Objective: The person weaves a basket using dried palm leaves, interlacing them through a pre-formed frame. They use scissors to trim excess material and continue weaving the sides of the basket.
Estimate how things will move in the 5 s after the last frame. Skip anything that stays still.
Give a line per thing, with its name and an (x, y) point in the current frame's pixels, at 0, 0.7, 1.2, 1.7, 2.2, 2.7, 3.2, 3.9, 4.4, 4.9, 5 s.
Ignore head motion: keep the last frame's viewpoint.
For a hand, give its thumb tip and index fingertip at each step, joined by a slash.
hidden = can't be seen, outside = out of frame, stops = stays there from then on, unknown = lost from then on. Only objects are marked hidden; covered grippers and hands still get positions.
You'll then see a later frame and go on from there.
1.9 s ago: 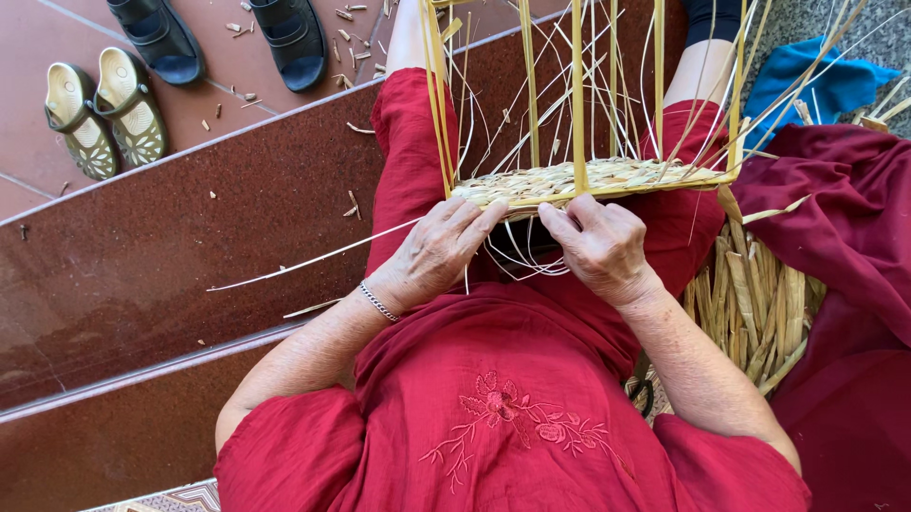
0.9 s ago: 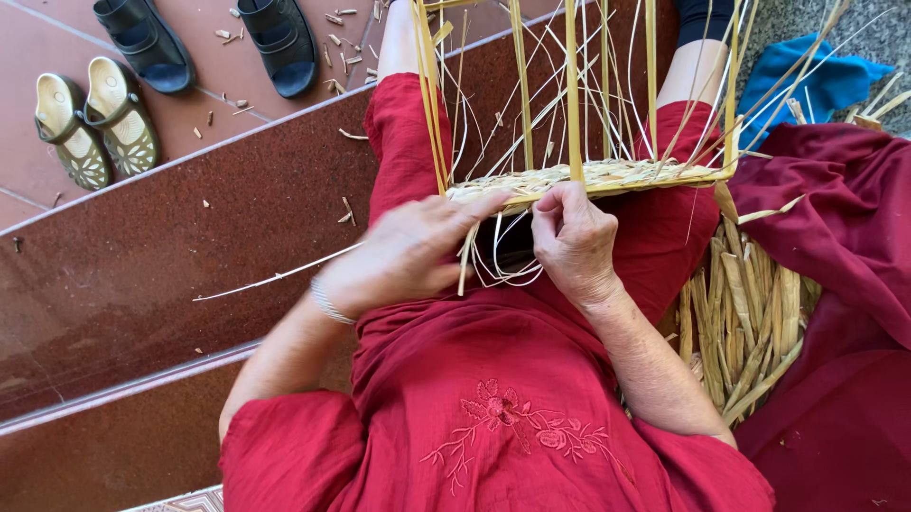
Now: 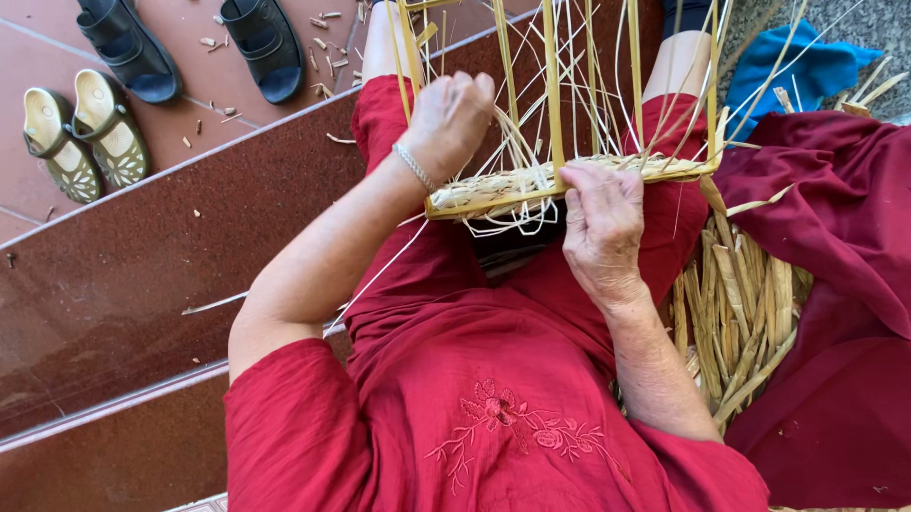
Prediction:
left hand: (471, 105)/(467, 103) (462, 27)/(466, 22) (459, 8)/(465, 7) unknown
right hand: (567, 188)/(561, 171) (538, 210)/(554, 180) (527, 187)/(560, 175) (500, 237)/(510, 230) (466, 208)/(481, 204) (466, 194)/(471, 203) (521, 215)/(527, 207) (545, 207)/(550, 196) (533, 202)/(534, 206) (526, 198)/(547, 164) (532, 189)/(558, 147)

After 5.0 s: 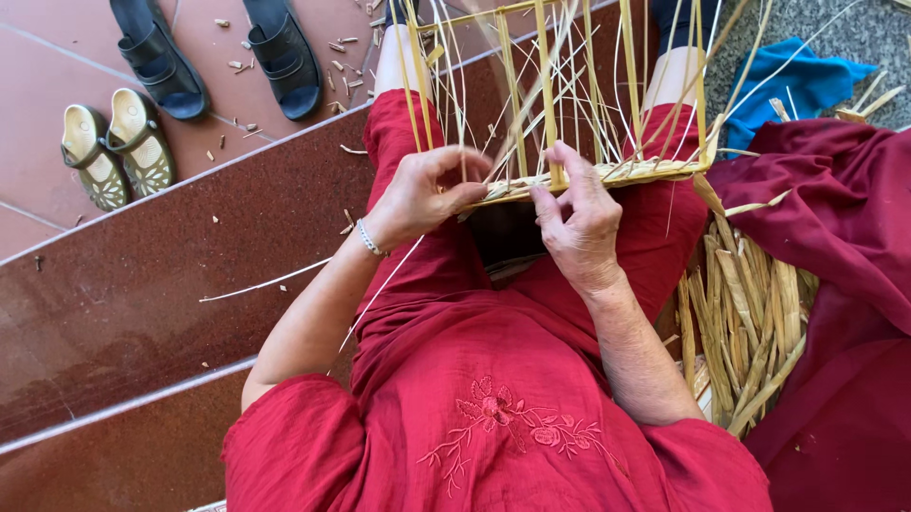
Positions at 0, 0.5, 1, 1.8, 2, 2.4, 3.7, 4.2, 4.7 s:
partly woven basket on a frame: (557, 139) (553, 144) (550, 131) (585, 116) (569, 104) (569, 83) (552, 126) (636, 150) (610, 129)
black-handled scissors: hidden hidden hidden hidden hidden hidden (602, 381) (647, 406) (615, 302)
left hand: (484, 182)/(486, 159) (474, 216)/(470, 193) (471, 185)/(469, 178) (451, 197)/(435, 168) (427, 181)/(436, 165) (389, 103)/(408, 113) (357, 78)/(358, 75) (464, 151)/(462, 128) (461, 155)/(451, 155)
right hand: (536, 185)/(560, 142) (521, 200)/(530, 169) (517, 176)/(526, 163) (601, 177)/(610, 169) (645, 154)/(682, 128) (689, 118)/(706, 85) (606, 385)/(626, 373) (636, 409)/(654, 391) (634, 350)/(594, 282)

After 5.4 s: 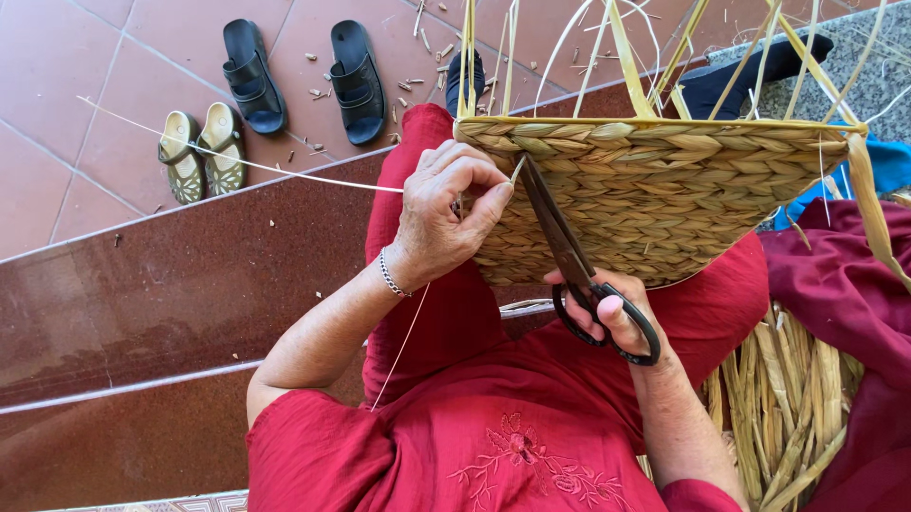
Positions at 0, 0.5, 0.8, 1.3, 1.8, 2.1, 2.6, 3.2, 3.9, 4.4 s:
partly woven basket on a frame: (638, 156) (638, 157) (640, 157) (654, 159) (617, 153) (592, 162) (559, 193) (531, 178) (519, 186) (563, 208)
black-handled scissors: (576, 270) (560, 270) (558, 276) (669, 366) (674, 452) (664, 457) (667, 472) stops
left hand: (506, 188)/(494, 190) (504, 189)/(492, 191) (500, 188)/(488, 192) (386, 94)/(377, 67) (445, 112)/(435, 135) (382, 151)/(391, 159) (408, 229)/(420, 237) (401, 242)/(417, 243) (406, 245)/(413, 237) (564, 344)/(587, 322)
right hand: (610, 308)/(554, 278) (570, 304)/(538, 274) (563, 303)/(538, 277) (638, 397)/(658, 335) (643, 460)/(683, 457) (629, 468)/(670, 456) (699, 419)/(702, 418) (711, 379)/(716, 382) (738, 389)/(739, 395) (627, 386)/(639, 384)

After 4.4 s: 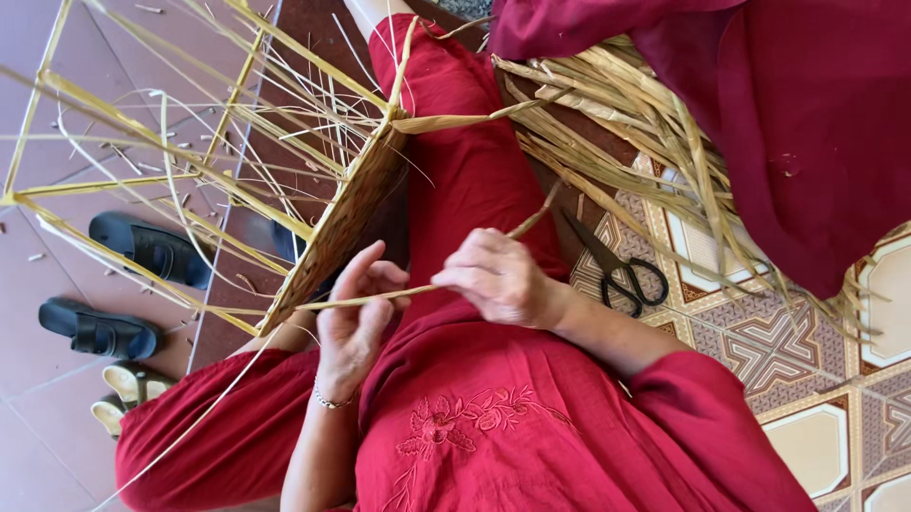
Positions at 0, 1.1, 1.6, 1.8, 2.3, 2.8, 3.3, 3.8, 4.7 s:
partly woven basket on a frame: (285, 192) (285, 192) (285, 192) (285, 192) (285, 192) (285, 192) (285, 192) (305, 179) (337, 134)
black-handled scissors: (612, 265) (612, 265) (596, 262) (603, 271) (560, 256) (596, 224) (552, 291) hidden hidden
long dried palm leaf strip: (424, 289) (403, 267) (407, 261) (404, 256) (409, 268) (413, 208) (392, 280) (360, 342) (423, 241)
left hand: (372, 301)/(374, 265) (468, 216)/(465, 213) (472, 191)/(478, 192) (478, 190)/(481, 193) (490, 203)/(491, 205) (505, 155)/(506, 143) (562, 167)/(560, 148) (288, 299)/(276, 297) (304, 278)/(296, 263)
right hand: (447, 276)/(444, 270) (563, 201)/(578, 187) (606, 299)/(619, 271) (607, 303)/(627, 274) (568, 291)/(558, 239) (581, 238)/(591, 223) (556, 188)/(543, 162) (384, 290)/(386, 286) (342, 257)/(352, 254)

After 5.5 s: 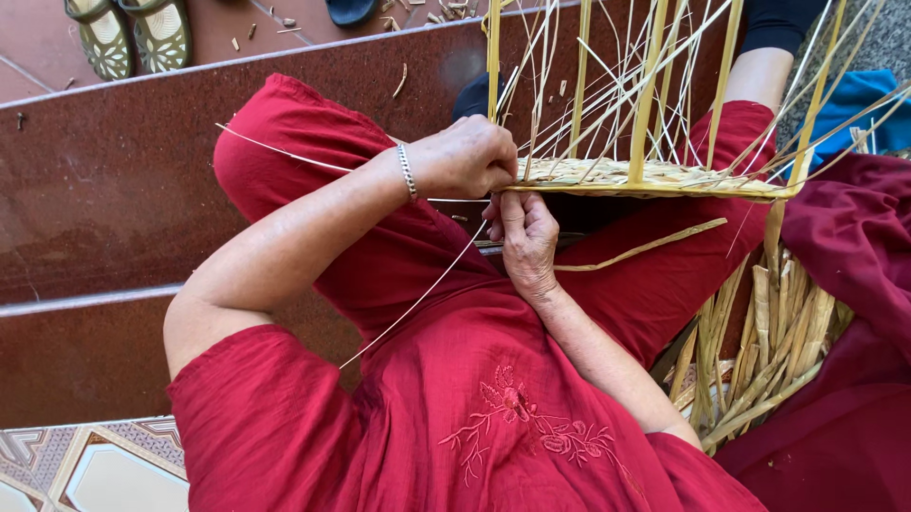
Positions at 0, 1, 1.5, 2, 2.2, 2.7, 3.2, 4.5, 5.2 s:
partly woven basket on a frame: (641, 139) (645, 137) (669, 108) (678, 114) (670, 116) (669, 113) (678, 110) stops
long dried palm leaf strip: (598, 265) (613, 238) (631, 228) (613, 212) (612, 228) (592, 264) (708, 287) (477, 185) (521, 209)
left hand: (500, 183)/(502, 178) (463, 155)/(469, 161) (484, 147)/(481, 148) (512, 192)/(515, 165) (517, 183)/(526, 170) (536, 159)/(537, 147) (517, 170)/(551, 137) (543, 147)/(544, 127) (525, 162)/(541, 123)
right hand: (506, 193)/(496, 206) (512, 190)/(504, 164) (542, 172)/(553, 148) (512, 195)/(516, 190) (512, 210)/(521, 206) (522, 244)/(528, 223) (764, 331)/(743, 316) (540, 168)/(541, 182) (528, 224)/(534, 224)

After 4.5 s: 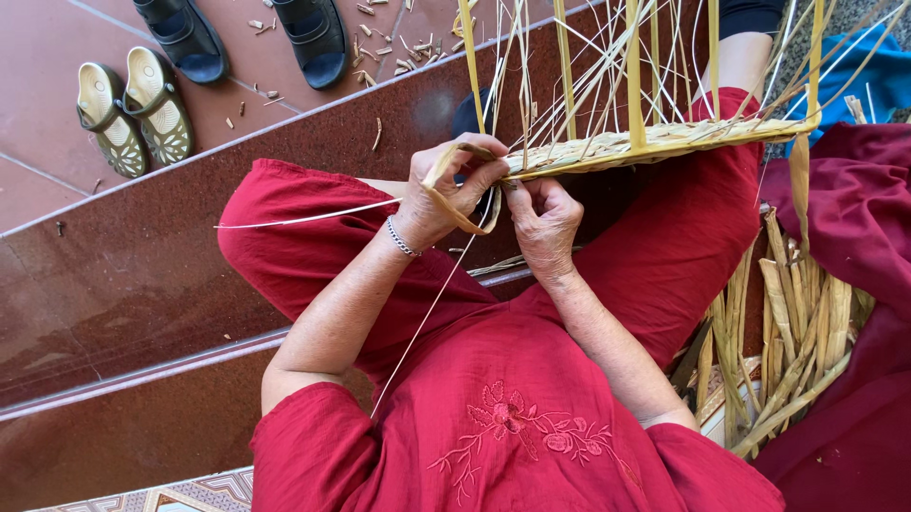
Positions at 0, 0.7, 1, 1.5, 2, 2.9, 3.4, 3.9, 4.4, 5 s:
long dried palm leaf strip: (448, 210) (508, 222) (520, 185) (529, 191) (587, 242) (462, 247) (457, 188) (494, 177) (493, 206) (562, 212)
left hand: (502, 166)/(499, 147) (487, 183)/(493, 145) (489, 178)/(490, 169) (497, 183)/(496, 165) (494, 174)/(493, 167) (495, 148)/(498, 127) (517, 154)/(524, 151) (521, 168)/(521, 159) (514, 177)/(522, 170) (502, 173)/(532, 154)
right hand: (512, 182)/(515, 196) (518, 236)/(525, 234) (518, 249)/(526, 216) (528, 204)/(532, 206) (610, 253)/(607, 250) (549, 216)/(533, 221) (526, 173)/(534, 186) (530, 176)/(534, 190) (522, 184)/(540, 186) (577, 242)/(588, 219)

